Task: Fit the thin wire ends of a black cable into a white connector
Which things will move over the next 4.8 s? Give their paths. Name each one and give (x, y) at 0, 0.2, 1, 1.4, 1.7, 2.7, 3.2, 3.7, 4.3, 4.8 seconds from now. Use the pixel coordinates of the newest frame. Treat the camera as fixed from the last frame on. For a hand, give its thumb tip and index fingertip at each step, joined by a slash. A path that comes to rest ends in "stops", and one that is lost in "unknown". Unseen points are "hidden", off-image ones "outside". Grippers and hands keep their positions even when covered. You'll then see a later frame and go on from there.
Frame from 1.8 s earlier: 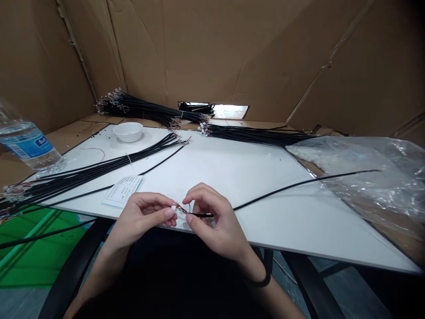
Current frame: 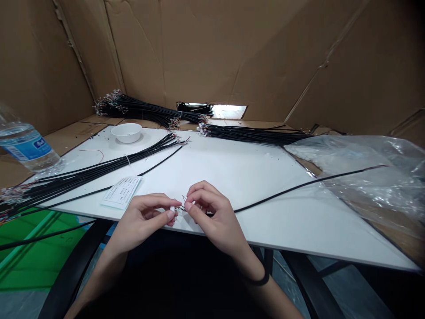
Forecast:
left hand: (177, 210)/(185, 205) (177, 211)/(185, 205) (177, 207)/(170, 201) (178, 204)/(176, 201) (173, 203)/(176, 198) (177, 207)/(177, 198) (177, 208)/(176, 197) (176, 207)/(176, 200) (175, 202)/(173, 192) (177, 207)/(174, 195)
right hand: (186, 201)/(185, 209) (188, 202)/(184, 209) (186, 206)/(177, 210) (182, 211)/(175, 213) (183, 205)/(180, 213) (183, 204)/(184, 217) (183, 203)/(183, 217) (183, 202)/(183, 217) (184, 203)/(184, 213) (185, 202)/(186, 215)

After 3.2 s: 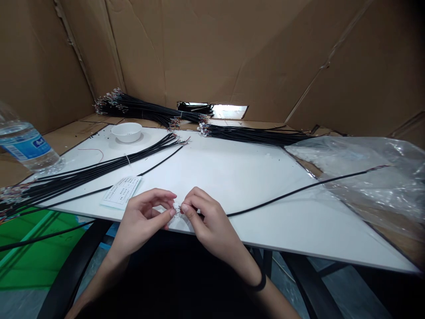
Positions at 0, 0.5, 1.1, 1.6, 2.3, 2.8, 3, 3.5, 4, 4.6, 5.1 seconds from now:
black cable with thin wire ends: (280, 197) (280, 197) (283, 199) (283, 199) (283, 201) (282, 197) (282, 197) (282, 197) (282, 197) (283, 204) (282, 207)
left hand: (177, 209)/(176, 198) (176, 208)/(176, 201) (175, 203)/(173, 193) (177, 208)/(174, 196) (176, 205)/(170, 194) (176, 203)/(171, 194) (176, 204)/(171, 194) (176, 205)/(171, 195) (176, 204)/(171, 195) (175, 201)/(167, 192) (174, 202)/(168, 196)
right hand: (183, 204)/(183, 218) (183, 203)/(183, 218) (184, 204)/(184, 214) (185, 203)/(186, 216) (185, 202)/(185, 214) (186, 210)/(183, 213) (187, 205)/(183, 212) (190, 199)/(187, 208) (186, 205)/(185, 214) (188, 207)/(185, 215) (187, 207)/(175, 203)

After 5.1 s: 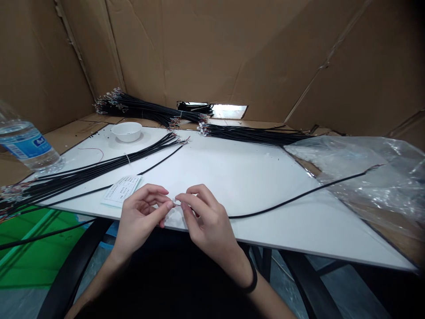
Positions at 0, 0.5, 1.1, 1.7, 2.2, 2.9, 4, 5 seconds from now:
black cable with thin wire ends: (280, 205) (280, 201) (279, 200) (280, 195) (280, 197) (281, 196) (281, 199) (276, 214)
small white connector: (177, 202) (176, 203) (174, 210) (174, 212) (174, 214) (176, 211) stops
left hand: (174, 200)/(168, 195) (173, 199)/(171, 192) (177, 199)/(178, 195) (176, 203)/(178, 206) (180, 204)/(176, 212) (178, 207)/(180, 201) (176, 206)/(176, 202) (180, 208)/(178, 209)
right hand: (187, 206)/(174, 202) (182, 207)/(179, 211) (182, 209)/(181, 216) (184, 207)/(182, 218) (183, 210)/(180, 215) (187, 209)/(184, 219) (185, 213)/(180, 213) (189, 207)/(184, 211)

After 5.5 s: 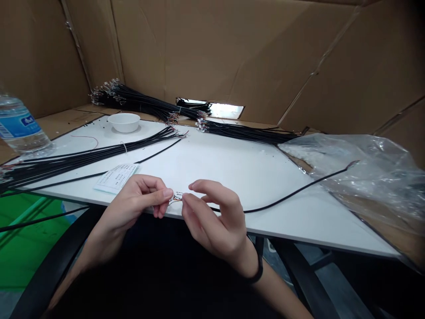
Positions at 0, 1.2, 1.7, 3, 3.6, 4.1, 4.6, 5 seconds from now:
black cable with thin wire ends: (271, 205) (265, 204) (270, 199) (273, 196) stops
small white connector: (171, 197) (172, 198) (172, 203) stops
left hand: (180, 191)/(166, 206) (177, 189)/(167, 204) (178, 196)/(168, 210) (176, 190)/(177, 203) (173, 195)/(175, 195) (177, 198)/(175, 199) (176, 201)/(174, 202) (178, 196)/(176, 198)
right hand: (190, 199)/(178, 203) (182, 196)/(180, 198) (175, 209)/(177, 218) (178, 209)/(180, 220) (188, 201)/(179, 203) (191, 197)/(183, 197) (196, 191)/(185, 191) (194, 193)/(185, 192)

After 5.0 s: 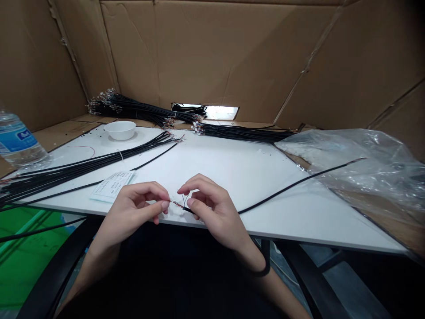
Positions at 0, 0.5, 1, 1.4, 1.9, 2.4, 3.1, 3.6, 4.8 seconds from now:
small white connector: (165, 211) (166, 212) (166, 213) (165, 215) (164, 214) (162, 218) (165, 214) (167, 201) (168, 190)
left hand: (172, 201)/(170, 203) (173, 201)/(173, 204) (171, 204)/(172, 206) (172, 207)/(173, 205) (168, 199)/(170, 198) (175, 199)/(169, 208) (171, 200)/(172, 199) (171, 200)/(171, 200) (172, 188)/(169, 185)
right hand: (187, 198)/(178, 197) (178, 208)/(179, 220) (175, 205)/(173, 212) (175, 208)/(173, 217) (176, 208)/(174, 217) (173, 213)/(172, 214) (179, 202)/(178, 209) (177, 204)/(179, 215) (175, 195)/(177, 206)

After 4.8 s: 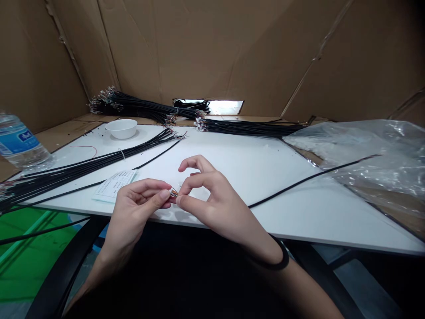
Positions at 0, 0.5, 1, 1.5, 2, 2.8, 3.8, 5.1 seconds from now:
black cable with thin wire ends: (276, 193) (275, 188) (274, 192) (276, 187) (276, 185) (274, 183) (275, 183) (275, 188)
left hand: (175, 188)/(171, 186) (170, 186)/(168, 185) (170, 188)/(168, 187) (171, 187)/(167, 186) (169, 187)/(166, 188) (168, 190)/(164, 190) (167, 191)/(164, 191) (170, 193)/(170, 191)
right hand: (178, 196)/(180, 208) (180, 196)/(178, 199) (182, 195)/(175, 197) (186, 198)/(175, 206) (183, 196)/(177, 207) (182, 196)/(179, 208) (181, 197)/(177, 208) (180, 191)/(176, 198)

